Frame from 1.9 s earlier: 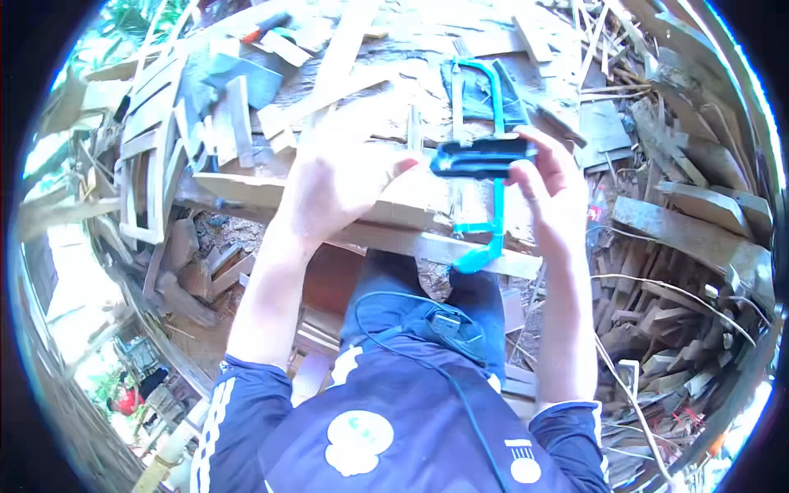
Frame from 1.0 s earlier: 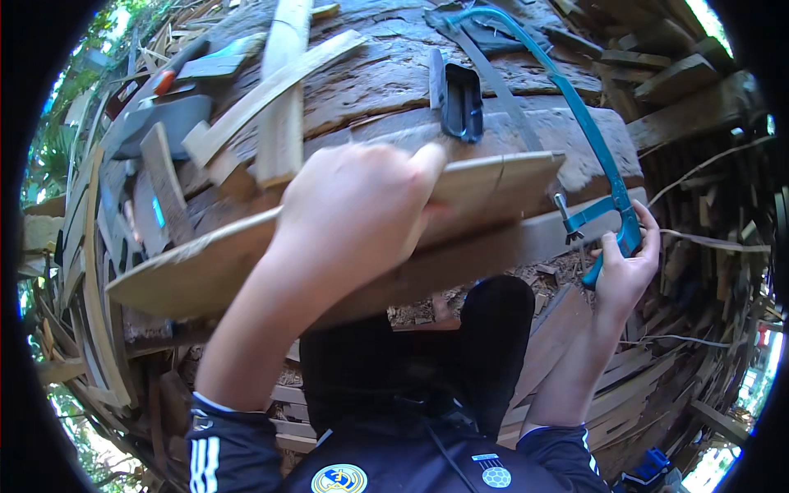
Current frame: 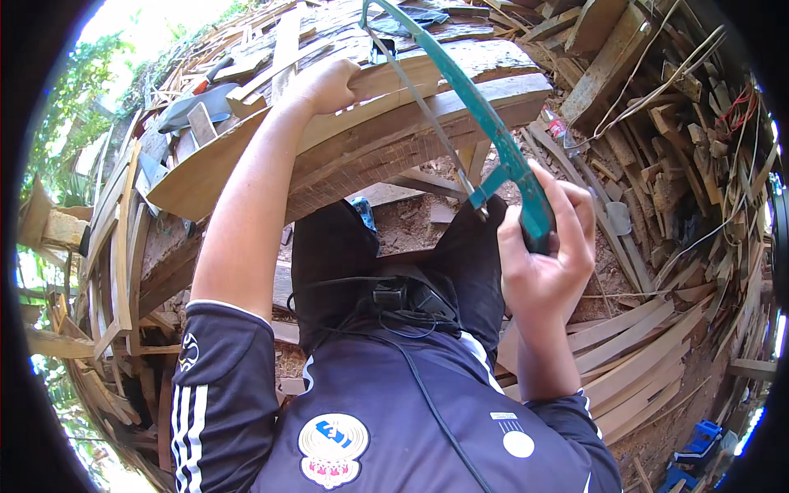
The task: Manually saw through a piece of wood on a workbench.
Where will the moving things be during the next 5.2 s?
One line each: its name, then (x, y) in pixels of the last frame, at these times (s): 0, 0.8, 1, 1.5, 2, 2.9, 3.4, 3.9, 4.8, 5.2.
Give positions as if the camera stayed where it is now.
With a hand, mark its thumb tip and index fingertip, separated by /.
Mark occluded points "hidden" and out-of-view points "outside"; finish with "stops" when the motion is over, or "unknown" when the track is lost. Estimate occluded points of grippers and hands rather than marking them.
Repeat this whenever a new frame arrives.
teal hacksaw: (471, 99) (450, 81) (446, 108) (416, 45) (442, 115) (452, 126) (442, 110) (445, 97) (394, 51) (427, 78)
long notched wooden board: (293, 133) (293, 133) (291, 143) (291, 137) (287, 141) (286, 142) (274, 144) (281, 137) (282, 132) (282, 142)
left hand: (361, 97)/(350, 85) (366, 98)/(354, 82) (370, 92)/(363, 76) (364, 94)/(354, 79) (354, 95)/(354, 81) (361, 93)/(358, 75) (367, 81)/(365, 67) (357, 74)/(353, 66) (360, 79)/(362, 69) (378, 86)/(361, 74)
right hand: (516, 214)/(534, 167) (483, 150)/(477, 128) (516, 188)/(505, 156) (449, 100)/(448, 89) (488, 193)/(485, 169) (466, 131)/(462, 144) (488, 126)/(483, 135) (485, 143)/(473, 132) (481, 141)/(484, 119) (548, 224)/(532, 237)

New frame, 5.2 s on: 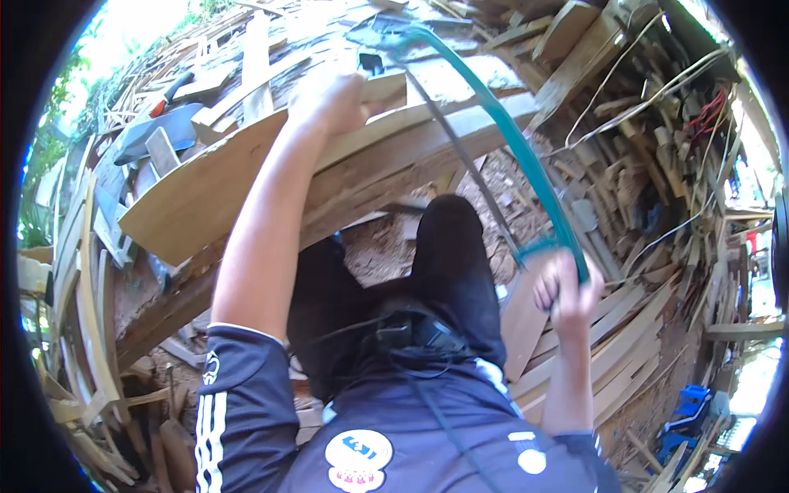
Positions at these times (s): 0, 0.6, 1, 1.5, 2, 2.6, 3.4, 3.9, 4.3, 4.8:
teal hacksaw: (503, 123) (546, 166) (494, 172) (503, 181) (518, 180) (514, 178) (512, 182) (529, 107) (524, 95) (520, 103)
long notched wooden board: (265, 166) (274, 148) (284, 134) (263, 139) (302, 108) (313, 129) (317, 136) (302, 143) (295, 146) (291, 149)
left hand: (376, 102)/(355, 88) (379, 110)/(352, 69) (396, 104)/(348, 66) (367, 108)/(331, 60) (353, 72)/(288, 19) (376, 125)/(337, 75) (401, 97)/(369, 80) (416, 103)/(398, 84) (406, 98)/(395, 80) (409, 95)/(396, 80)
right hand: (566, 254)/(549, 265) (547, 287)/(540, 298) (503, 299)/(511, 308) (496, 297)/(498, 308) (497, 295)/(491, 306) (479, 296)/(483, 304) (490, 293)/(495, 296) (530, 178)/(514, 197) (529, 170)/(517, 190) (537, 170)/(531, 188)

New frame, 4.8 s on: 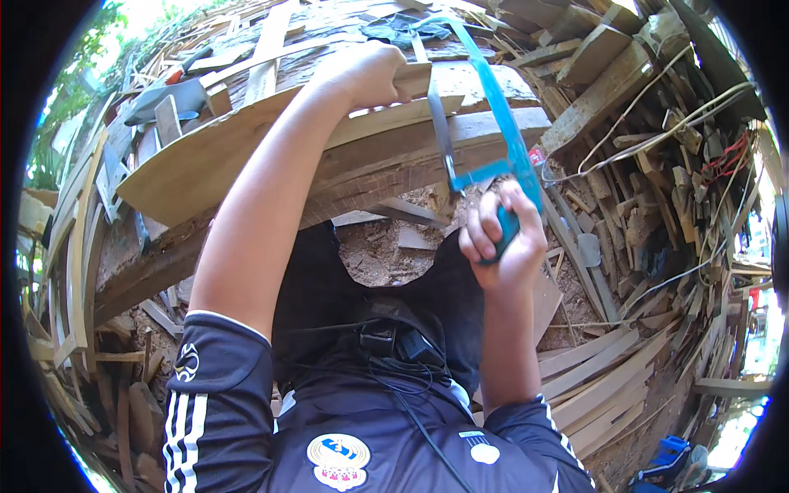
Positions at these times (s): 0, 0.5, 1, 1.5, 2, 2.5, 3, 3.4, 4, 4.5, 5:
teal hacksaw: (496, 105) (508, 104) (469, 108) (471, 93) stops
long notched wooden board: (277, 142) (277, 148) (282, 153) (275, 175) (297, 252) (336, 207) (343, 175) (311, 204) (273, 158) (265, 154) (266, 154)
dark gray folded sandpaper: (164, 102) (164, 102) (164, 102) (164, 102) (164, 102) (164, 102) (175, 97) (195, 9) (445, 72) (432, 63) (442, 33)
left hand: (401, 99)/(392, 83) (411, 110)/(406, 95) (412, 119)/(393, 98) (413, 104)/(406, 105) (435, 116)/(421, 106) (396, 108)/(385, 103) (327, 108)/(324, 109) (437, 117)/(434, 121) (401, 105)/(392, 94) (394, 101)/(391, 91) (400, 103)/(396, 91)
right hand: (522, 187)/(513, 206) (540, 218)/(528, 236) (488, 169)/(511, 165) (431, 61)/(435, 63) (307, 123)/(311, 126) (199, 131)/(190, 119) (205, 99)/(214, 70) (224, 3)/outside (456, 121)/(495, 101) (446, 120)/(445, 115) (447, 97)/(445, 98)

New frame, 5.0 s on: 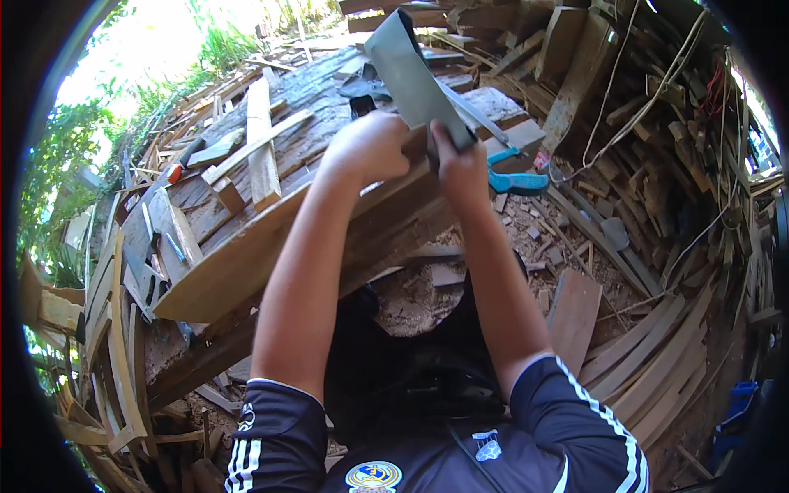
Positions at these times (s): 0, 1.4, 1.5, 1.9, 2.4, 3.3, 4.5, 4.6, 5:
dark gray folded sandpaper: (417, 84) (454, 150) (446, 129) (386, 93) (372, 117) (437, 86) (376, 111) (396, 110) (430, 110)
left hand: (398, 162)/(391, 151) (418, 138)/(389, 131) (404, 126)/(397, 149) (402, 169)/(408, 165) (406, 169)/(410, 161) (428, 162)/(433, 144) (405, 165)/(409, 152) (408, 166)/(411, 155) (409, 162)/(407, 158)
right hand: (440, 145)/(438, 144) (456, 190)/(457, 174) (423, 170)/(425, 156) (425, 156)/(422, 147) (452, 151)/(438, 155) (459, 138)/(459, 127) (441, 164)/(449, 147) (453, 169)/(457, 155) (462, 157)/(457, 144)

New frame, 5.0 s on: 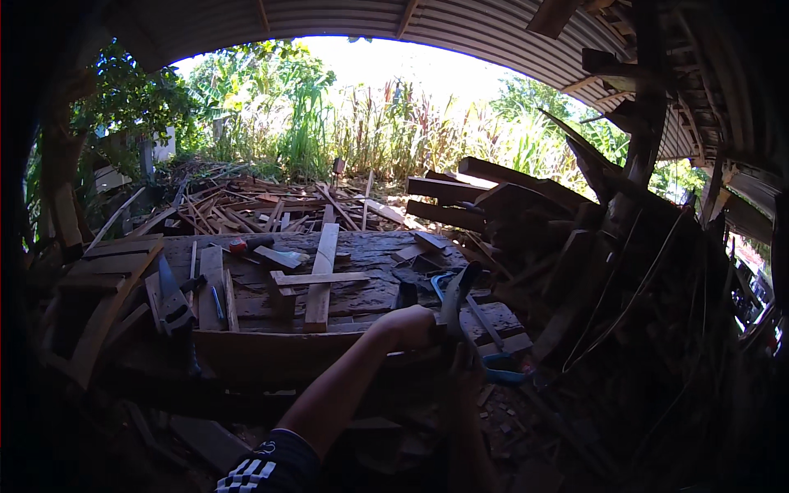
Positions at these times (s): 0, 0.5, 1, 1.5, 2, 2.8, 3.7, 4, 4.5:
long notched wooden board: (308, 357) (290, 366) (291, 363) (289, 369) (284, 364) (288, 368) (286, 373) (307, 366) (311, 365)
dark gray folded sandpaper: (455, 311) (421, 308) (434, 302) (410, 309) (411, 285) (417, 301) (398, 311) (442, 320) (437, 313)
left hand: (427, 343)/(426, 339) (405, 351)/(412, 344) (416, 353)/(417, 347) (407, 355)/(415, 345) (420, 358)/(424, 351) (415, 355)/(417, 347) (410, 361)/(412, 350) (411, 349)/(410, 343) (415, 347)/(407, 343)
right hand: (467, 348)/(465, 338) (436, 344)/(435, 339) (450, 344)/(447, 341) (436, 358)/(440, 344) (433, 334)/(427, 335) (450, 353)/(436, 356) (448, 349)/(430, 353) (460, 348)/(444, 348) (456, 332)/(438, 350)

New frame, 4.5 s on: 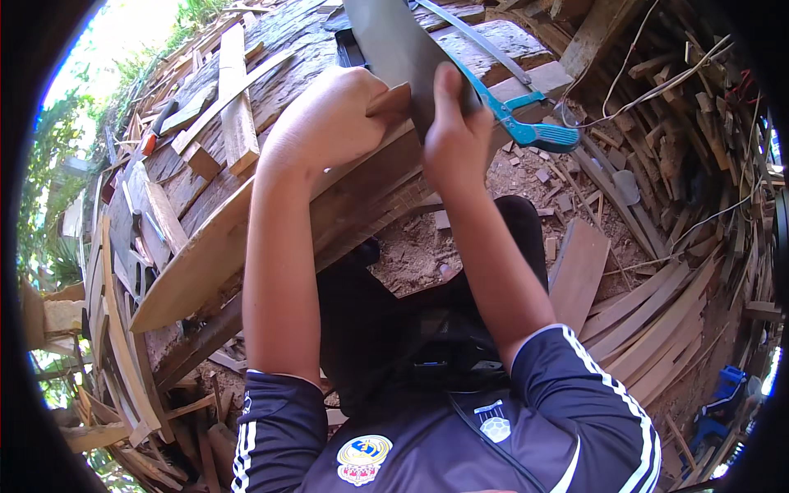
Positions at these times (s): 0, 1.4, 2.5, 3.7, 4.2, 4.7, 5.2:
long notched wooden board: (247, 228) (232, 235) (237, 228) (239, 223) (225, 233) (248, 210) (227, 232)
dark gray folded sandpaper: (404, 49) (453, 87) (458, 87) (454, 99) (447, 48) (455, 87) (459, 102)
left hand: (389, 116)/(374, 114) (385, 105)/(384, 109) (382, 117)/(381, 116) (386, 122)/(379, 134) (371, 119)/(366, 123) (392, 105)/(393, 99) (379, 119)/(380, 121)
right hand: (451, 73)/(428, 110) (470, 75)/(455, 64) (483, 68)/(467, 50) (481, 86)/(460, 72) (451, 49)/(443, 43) (494, 74)/(473, 72) (465, 104)/(470, 76)

